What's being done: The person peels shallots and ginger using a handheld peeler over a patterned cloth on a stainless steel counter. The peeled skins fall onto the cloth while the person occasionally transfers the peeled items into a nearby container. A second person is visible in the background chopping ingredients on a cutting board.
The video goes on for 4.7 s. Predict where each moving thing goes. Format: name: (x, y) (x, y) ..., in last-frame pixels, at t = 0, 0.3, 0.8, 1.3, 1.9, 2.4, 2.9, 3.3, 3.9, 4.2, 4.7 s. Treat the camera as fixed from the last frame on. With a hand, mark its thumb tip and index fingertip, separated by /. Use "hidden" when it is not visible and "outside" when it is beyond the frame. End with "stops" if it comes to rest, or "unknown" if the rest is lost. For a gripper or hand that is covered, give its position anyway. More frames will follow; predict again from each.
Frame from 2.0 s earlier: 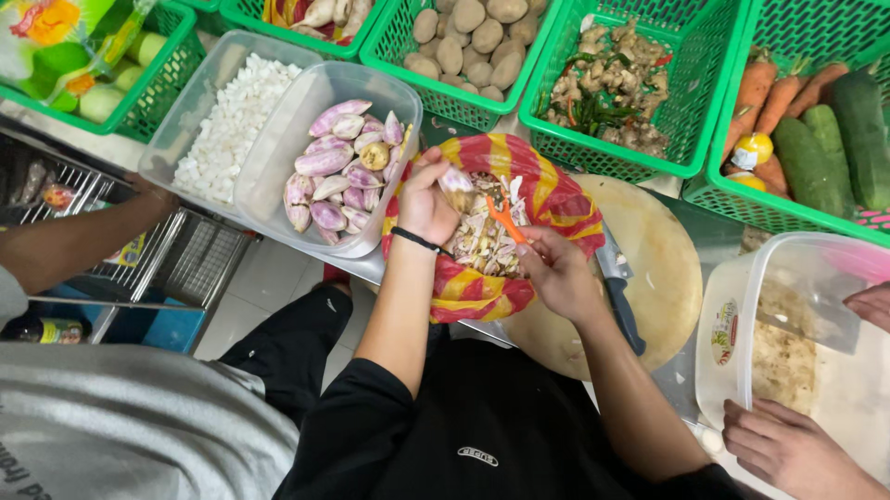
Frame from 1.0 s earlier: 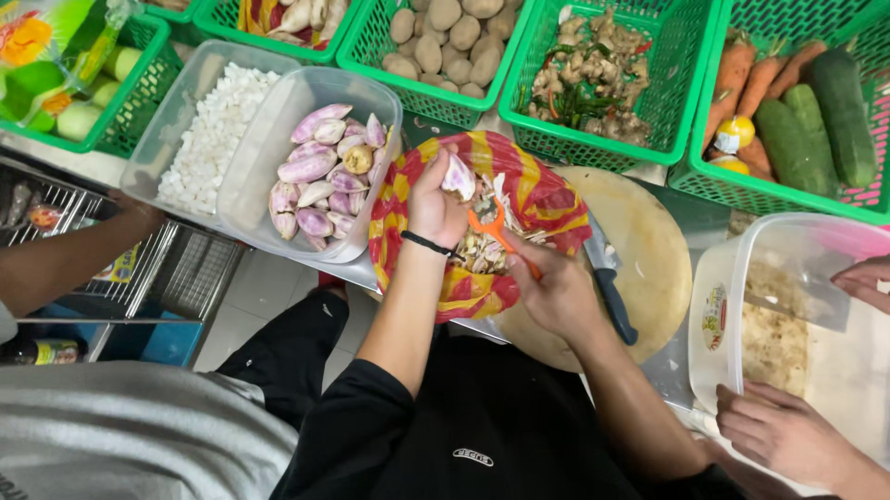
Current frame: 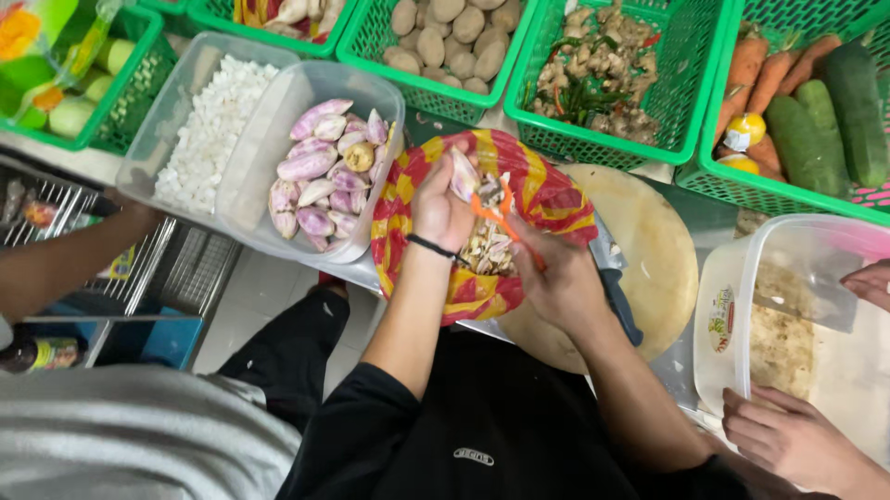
orange peeler: (508, 231) (502, 242) (505, 245) (496, 237) (496, 235) (497, 257) (503, 232) (497, 216) (502, 217) (495, 251) (515, 212)
small pale purple tuber: (463, 174) (445, 170) (450, 171) (474, 185) (470, 197) (426, 158) (470, 169) (461, 157) (460, 151) (456, 157) (486, 170)
left hand: (443, 157)/(462, 146) (421, 151)/(440, 137) (429, 151)/(444, 132) (455, 164)/(467, 149) (447, 178)/(458, 167) (402, 140)/(419, 135) (454, 154)/(464, 140) (446, 145)/(453, 126) (436, 136)/(452, 118) (431, 138)/(443, 116) (468, 165)/(478, 153)
right hand: (514, 251)/(509, 219) (511, 261)/(504, 231) (513, 261)/(505, 231) (505, 263)/(499, 234) (507, 263)/(502, 233) (504, 278)/(504, 251) (510, 251)/(506, 221) (506, 249)/(503, 228) (507, 249)/(506, 217) (509, 267)/(501, 234) (524, 262)/(523, 229)

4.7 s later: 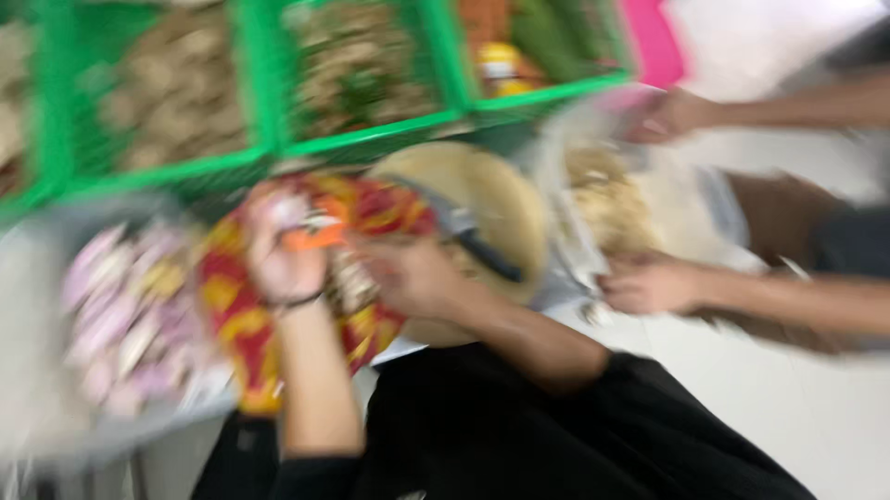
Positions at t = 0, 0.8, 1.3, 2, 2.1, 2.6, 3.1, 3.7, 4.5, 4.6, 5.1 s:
orange peeler: (331, 237) (393, 253) (496, 284) (456, 263) (449, 210) (331, 265) (299, 270) (318, 277) (298, 255) (308, 282) (331, 238)
small brown and purple tuber: (453, 252) (453, 252) (413, 260) (407, 246) (416, 219) (307, 217) (282, 211) (290, 220) (297, 220) (274, 226) (307, 225)
left hand: (266, 217)/(268, 200) (252, 174)/(238, 164) (410, 264)/(397, 252) (378, 238)/(386, 226) (396, 215)/(401, 206) (265, 213)/(271, 204) (216, 216)/(233, 202) (225, 220)/(246, 202) (233, 223)/(240, 211) (211, 226)/(218, 215) (254, 236)/(253, 217)
right hand: (369, 275)/(348, 248) (426, 272)/(410, 237) (518, 309)/(504, 292) (475, 278)/(465, 267) (469, 242)/(461, 237) (364, 276)/(349, 261) (333, 283)/(309, 260) (340, 284)/(313, 258) (331, 277)/(307, 251) (331, 294)/(305, 270) (352, 256)/(332, 229)

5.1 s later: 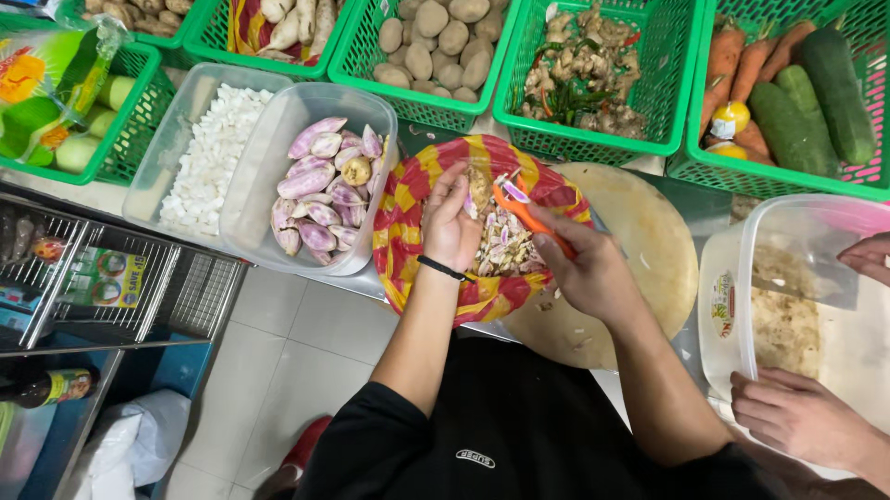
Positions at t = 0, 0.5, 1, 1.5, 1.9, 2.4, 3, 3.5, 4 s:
orange peeler: (528, 218) (532, 217) (519, 250) (496, 223) (503, 227) (511, 238) (490, 227) (529, 221) (509, 250)
small brown and purple tuber: (477, 192) (483, 203) (453, 209) (476, 217) (490, 217) (475, 193) (460, 177) (470, 184) (467, 188)
left hand: (456, 181)/(463, 166) (466, 187)/(473, 175) (429, 187)/(440, 182) (461, 193)/(471, 189) (472, 194)/(488, 194) (455, 166)/(470, 165) (430, 164)/(447, 160) (452, 169)/(462, 157) (445, 174)/(460, 162)
right hand: (537, 243)/(532, 210) (538, 238)/(536, 207) (536, 254)/(526, 238) (511, 249)/(506, 221) (517, 255)/(513, 224) (525, 262)/(522, 236) (506, 255)/(502, 229) (544, 246)/(539, 214) (519, 274)/(515, 245)

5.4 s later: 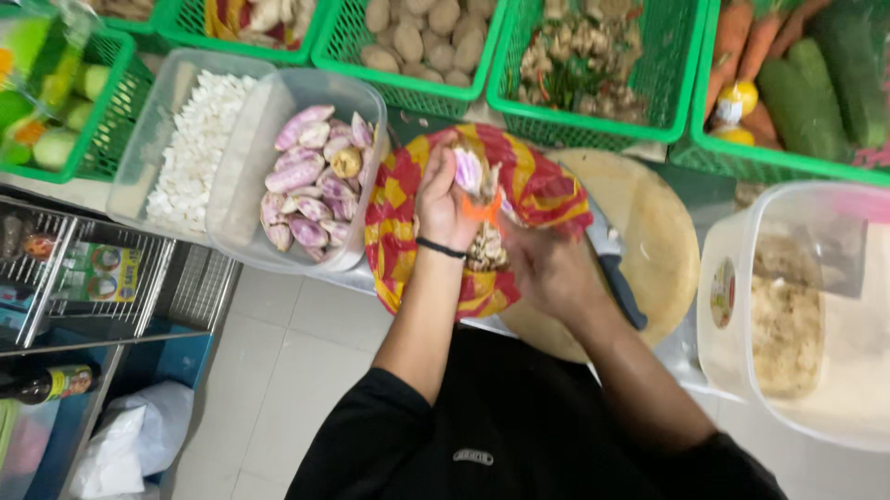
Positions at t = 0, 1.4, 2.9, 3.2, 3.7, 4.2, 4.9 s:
orange peeler: (491, 219) (502, 230) (498, 212) (524, 186) (511, 206) (500, 215) (535, 224)
small brown and purple tuber: (467, 169) (463, 160) (474, 150) stops
left hand: (445, 152)/(454, 134) (448, 145)/(453, 122) (450, 132)/(475, 122) (455, 129)/(482, 116) (451, 130)/(477, 116) (446, 127)/(471, 120) (470, 141)/(470, 121)
right hand: (511, 242)/(503, 210) (519, 257)/(512, 226) (515, 234)/(508, 199) (534, 215)/(535, 183) (526, 234)/(520, 200) (515, 245)/(512, 210) (550, 251)/(543, 216)

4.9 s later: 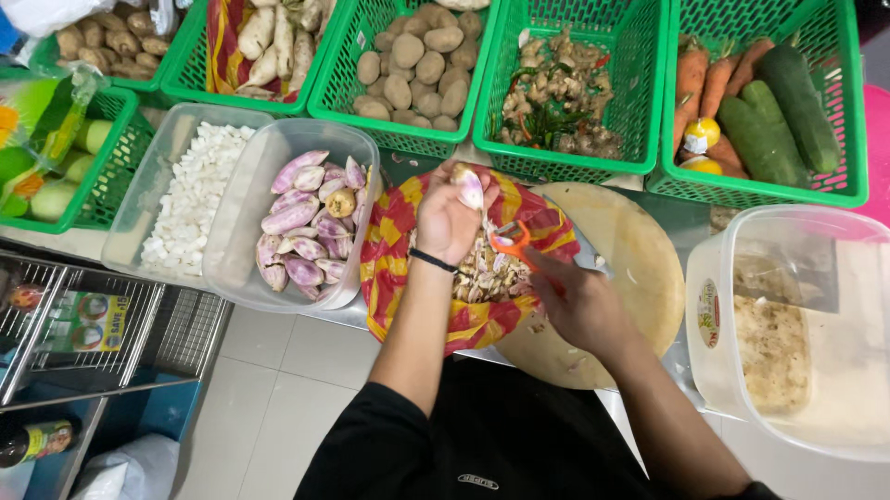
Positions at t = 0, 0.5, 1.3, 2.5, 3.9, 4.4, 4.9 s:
orange peeler: (523, 254) (513, 245) (503, 231) (499, 245) (509, 236) (505, 236) (497, 258)
small brown and purple tuber: (467, 186) (446, 181) (477, 193) (477, 206) (487, 205) (486, 200) (456, 191)
left hand: (460, 182)/(460, 164) (423, 162)/(448, 166) (459, 172)/(467, 176) (453, 179)/(459, 181) (467, 186)/(474, 176) (461, 182)/(471, 175) (436, 168)/(457, 150)
right hand: (538, 279)/(530, 247) (527, 275)/(523, 241) (519, 261)/(516, 230) (518, 263)/(511, 236) (526, 264)/(525, 233) (526, 267)/(523, 235) (519, 276)/(513, 244)

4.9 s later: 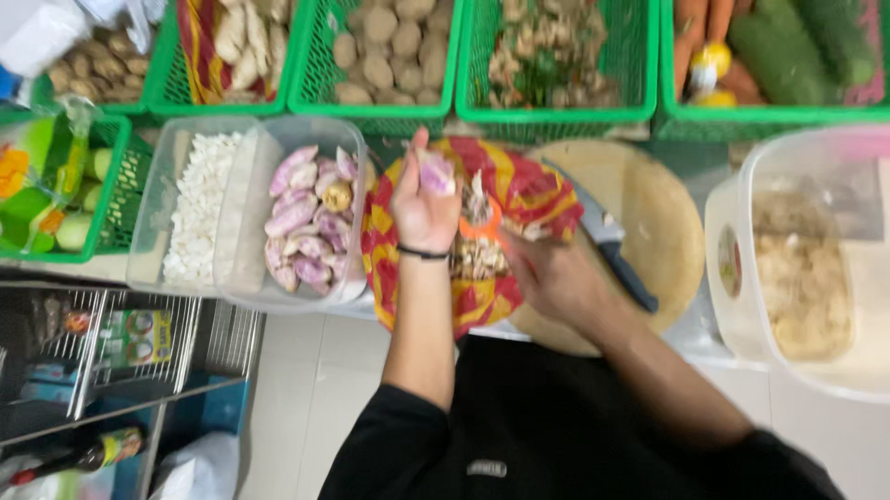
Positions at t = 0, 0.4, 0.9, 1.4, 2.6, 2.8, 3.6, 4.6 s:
orange peeler: (492, 233) (497, 241) (587, 276) (695, 297) stops
dark-handled kitchen knife: (608, 243) (608, 243) (608, 243) (618, 244) (659, 300) (639, 305) (654, 336) (584, 372)
red and yellow striped plastic bag of peelings: (469, 235) (469, 235) (469, 235) (458, 249) (467, 233) (469, 243) (480, 277) (480, 277)
small brown and purple tuber: (435, 172) (445, 179) (445, 221) hidden (518, 348) (531, 340) (570, 314) (591, 249)
left hand: (410, 152)/(428, 128) (419, 156)/(433, 135) (444, 197)/(446, 182) (557, 303)/(547, 276) (542, 357)/(541, 333) (531, 372)/(523, 320) (579, 325)/(575, 297) (559, 320)/(566, 308)
right hand: (510, 252)/(499, 220) (516, 256)/(506, 222) (599, 297)/(606, 274) (635, 295)/(641, 266) (662, 354)/(675, 335) (656, 354)/(668, 333) (700, 391)/(696, 362) (613, 413)/(611, 388)

